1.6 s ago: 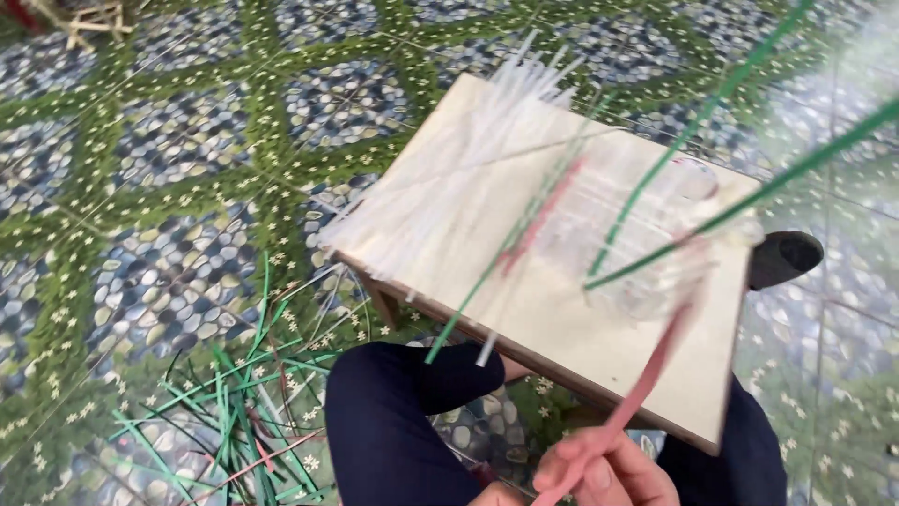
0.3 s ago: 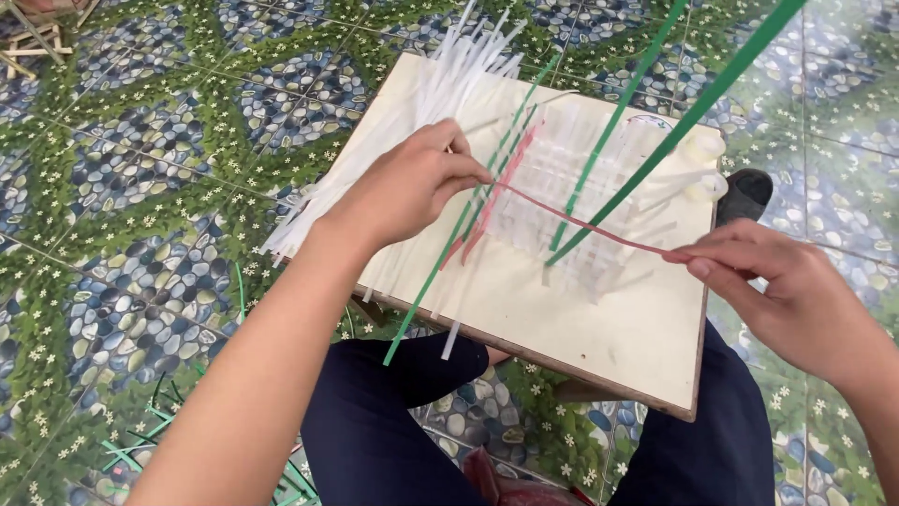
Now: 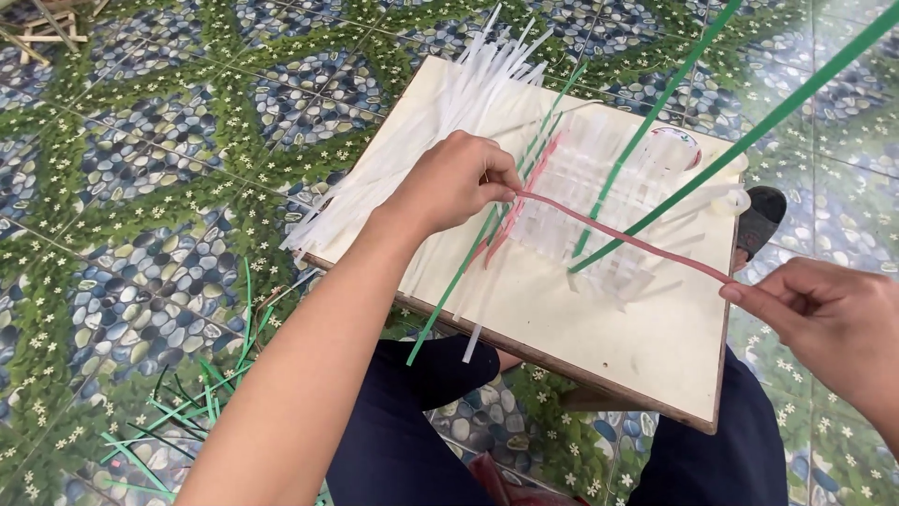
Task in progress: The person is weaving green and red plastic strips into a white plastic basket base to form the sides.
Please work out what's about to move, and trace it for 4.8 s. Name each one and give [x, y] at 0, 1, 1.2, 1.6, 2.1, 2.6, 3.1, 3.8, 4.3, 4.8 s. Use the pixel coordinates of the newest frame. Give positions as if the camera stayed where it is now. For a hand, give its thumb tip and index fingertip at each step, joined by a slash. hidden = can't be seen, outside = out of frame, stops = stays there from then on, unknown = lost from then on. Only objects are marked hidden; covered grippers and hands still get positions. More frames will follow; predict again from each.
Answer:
red plastic strip: [639, 243] [685, 309] [837, 272] [677, 254] [652, 243] [649, 235] [647, 251] [635, 250] [660, 247] [764, 208]
left hand: [509, 195]/[513, 199] [572, 247]/[579, 242] [603, 300]/[618, 289] [622, 284]/[639, 299] [631, 291]/[650, 298] [636, 302]/[647, 305] [664, 336]/[658, 327] [641, 339]/[636, 295] [611, 313]/[612, 294] [541, 299]/[553, 282]
right hand: [731, 293]/[755, 315] [755, 357]/[736, 342] [826, 329]/[810, 308] [714, 308]/[697, 289] [685, 307]/[672, 291] [683, 311]/[669, 289] [679, 314]/[662, 297] [669, 313]/[654, 297] [706, 324]/[691, 310] [761, 255]/[755, 246]

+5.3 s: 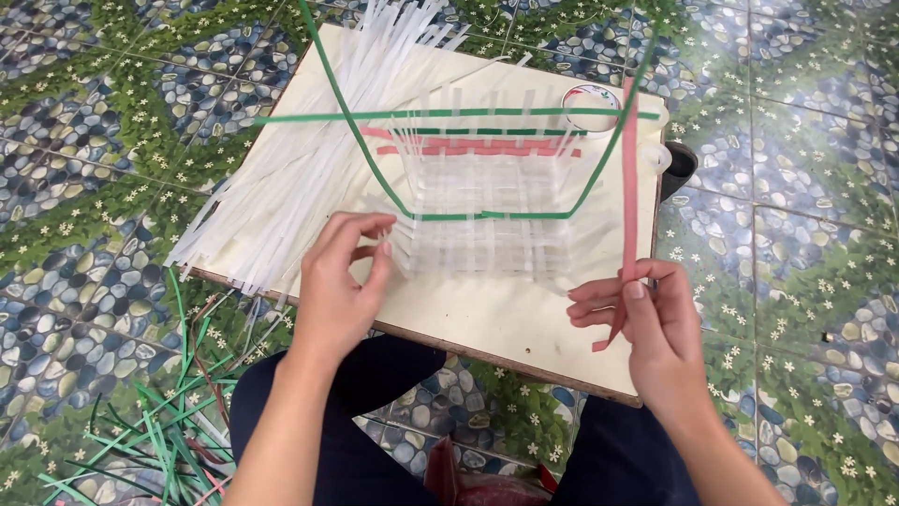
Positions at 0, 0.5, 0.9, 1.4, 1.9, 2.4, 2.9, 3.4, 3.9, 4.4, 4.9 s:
red plastic strip: [629, 218] [735, 224] [631, 297] [639, 333] [632, 239] [565, 285] [558, 285] [590, 277] [622, 273] [608, 331] [594, 326]
woven white plastic basket with green and red strips: [489, 208] [475, 215] [475, 215] [475, 215] [469, 199] [472, 197] [474, 201] [472, 203] [478, 215] stops
left hand: [385, 245]/[395, 220] [475, 292]/[488, 259] [572, 318]/[540, 300] [575, 275]/[551, 284] [505, 237]/[521, 250] [514, 245]/[516, 243] [523, 265]/[521, 248] [531, 289]/[539, 269] [548, 277]/[525, 261] [524, 342]/[514, 328] [533, 341]/[518, 300]
right hand: [637, 286]/[627, 283] [713, 307]/[713, 304] [673, 365]/[669, 353] [709, 372]/[706, 370] [622, 280]/[594, 288] [576, 307]/[545, 294] [564, 322]/[543, 300] [556, 291]/[550, 302] [667, 311]/[650, 309] [632, 328]/[626, 324] [617, 332]/[611, 324]

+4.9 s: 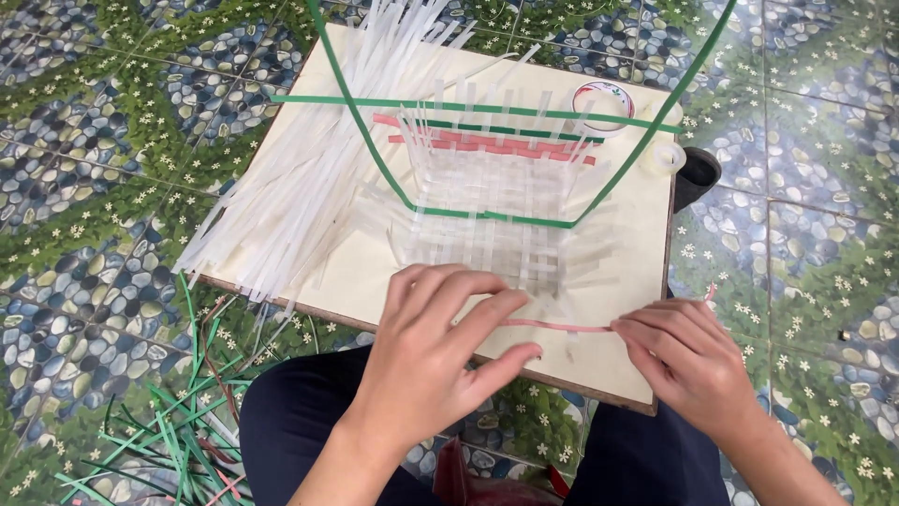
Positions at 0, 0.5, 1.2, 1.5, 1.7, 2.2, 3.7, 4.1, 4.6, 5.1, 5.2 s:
red plastic strip: [601, 329] [620, 330] [599, 311] [611, 310] [613, 312] [613, 301] [605, 296] [594, 293] [590, 291] [584, 299] [583, 298]
left hand: [538, 346]/[523, 304] [554, 343]/[535, 319] [510, 319]/[516, 278] [508, 320]/[507, 289] [506, 314]/[500, 303] [500, 298]/[499, 298] [495, 294]/[491, 279] [478, 287]/[471, 262] [465, 293]/[465, 269] [465, 301]/[474, 302] [459, 301]/[475, 305]
right hand: [625, 333]/[619, 325] [649, 334]/[649, 331] [643, 314]/[643, 320] [654, 315]/[650, 320] [654, 318]/[650, 325] [638, 315]/[631, 310] [625, 310]/[618, 307] [624, 317]/[619, 309] [623, 310]/[616, 306] [607, 297]/[594, 297] [605, 297]/[591, 293]

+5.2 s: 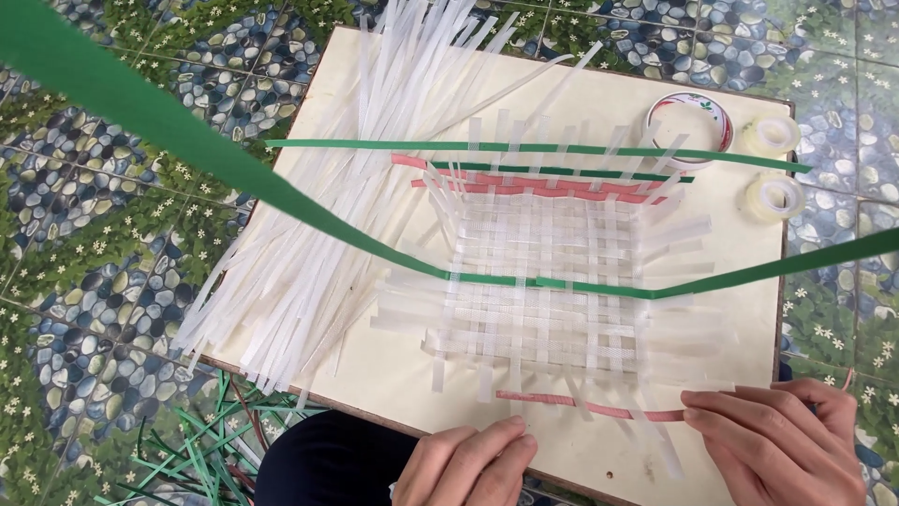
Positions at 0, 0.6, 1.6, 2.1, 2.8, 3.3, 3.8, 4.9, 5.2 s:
red plastic strip: [671, 415] [668, 410] [682, 406] [673, 413] [647, 411] [648, 410] [630, 407] [621, 423] [645, 416]
left hand: [509, 433]/[530, 442] [490, 431]/[519, 413] [524, 394]/[518, 393] [508, 413]/[492, 390] [493, 427]/[494, 411] [472, 401]/[468, 362] [477, 409]/[471, 384] [459, 389]/[465, 383] [467, 393]/[443, 366]
right hand: [704, 419]/[682, 407] [721, 414]/[695, 411] [741, 400]/[717, 406] [722, 412]/[692, 410] [700, 408]/[665, 407] [695, 407]/[666, 409] [677, 414]/[655, 404] [671, 435]/[673, 413] [735, 439]/[727, 424]

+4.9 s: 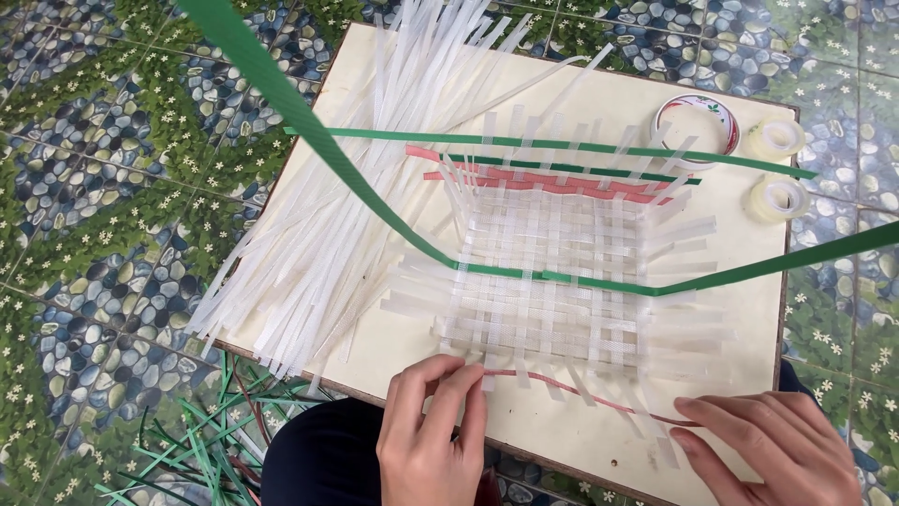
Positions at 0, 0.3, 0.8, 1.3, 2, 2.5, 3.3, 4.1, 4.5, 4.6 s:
red plastic strip: [632, 410] [652, 408] [615, 408] [587, 398] [571, 381] [565, 379] [580, 380] stops
woven white plastic basket with green and red strips: [552, 274] [554, 275] [553, 282] [551, 282] [555, 274] [559, 275] [567, 281] stops
left hand: [474, 374]/[481, 368] [482, 378]/[460, 350] [452, 385]/[448, 371] [456, 376]/[449, 364] [462, 360]/[446, 361] [474, 383]/[449, 370] [482, 385]/[476, 365] [608, 385]/[630, 412] [603, 397]/[609, 426] [598, 395]/[603, 432]
right hand: [679, 426]/[681, 404] [741, 430]/[734, 416] [705, 423]/[697, 408] [686, 422]/[678, 414] [675, 407]/[656, 396] [676, 416]/[665, 400] [691, 410]/[688, 393] [677, 425]/[668, 415] [677, 439]/[656, 410] [695, 451]/[668, 410]

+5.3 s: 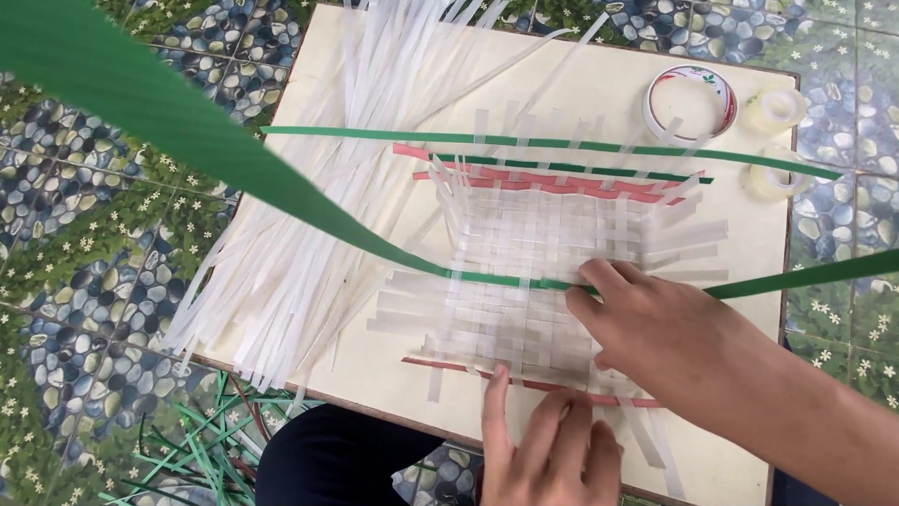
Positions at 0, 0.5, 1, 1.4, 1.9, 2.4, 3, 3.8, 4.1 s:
red plastic strip: [548, 388] [542, 383] [544, 387] [542, 390] [542, 404] [543, 403] [552, 401] [563, 412] [563, 412]
woven white plastic basket with green and red strips: [545, 281] [541, 279] [542, 281] [543, 285] [550, 293] [550, 295] [551, 297] [564, 311] [576, 316]
left hand: [577, 419]/[588, 457] [638, 470]/[596, 432] [602, 452]/[594, 435] [602, 444]/[604, 437] [610, 459]/[617, 456] [623, 466]/[621, 459] [631, 470]/[622, 456] outside/[399, 461] [516, 342]/[556, 309]
right hand: [607, 358]/[596, 320] [596, 368]/[593, 314] [586, 369]/[597, 312] [549, 336]/[535, 302] [522, 298]/[506, 314] [514, 299]/[506, 322] [533, 264]/[508, 267] outside [602, 350]/[588, 282]

